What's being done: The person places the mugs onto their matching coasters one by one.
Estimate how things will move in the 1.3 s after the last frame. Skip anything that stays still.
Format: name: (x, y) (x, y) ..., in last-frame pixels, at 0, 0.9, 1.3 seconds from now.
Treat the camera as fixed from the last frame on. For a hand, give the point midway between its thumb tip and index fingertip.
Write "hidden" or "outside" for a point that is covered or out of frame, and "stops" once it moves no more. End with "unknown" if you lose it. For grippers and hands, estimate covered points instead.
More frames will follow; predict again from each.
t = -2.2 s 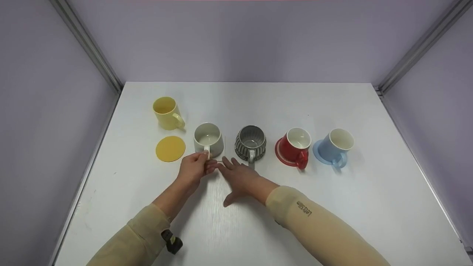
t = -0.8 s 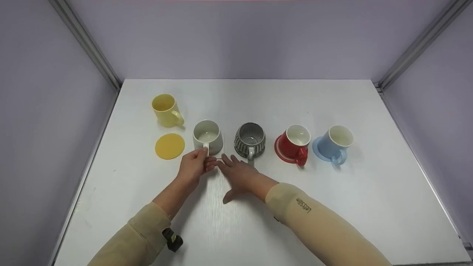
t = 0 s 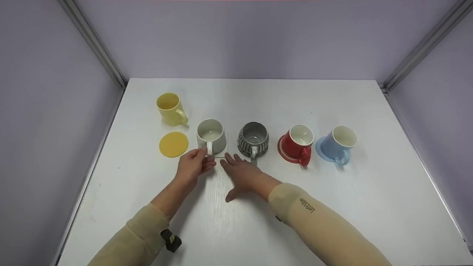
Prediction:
left hand: (206, 150) (176, 129) (174, 121)
right hand: (222, 180) (218, 188) (198, 196)

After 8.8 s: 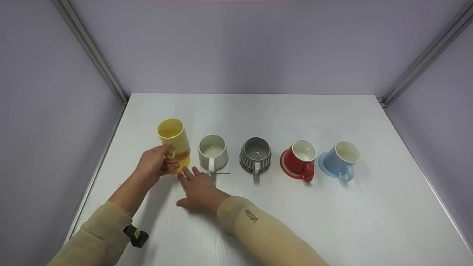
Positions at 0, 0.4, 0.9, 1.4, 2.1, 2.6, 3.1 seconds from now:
yellow mug: (174, 137) (173, 144) (171, 147) (171, 149) stops
left hand: (170, 151) (168, 155) (167, 158) (166, 161) (165, 163) stops

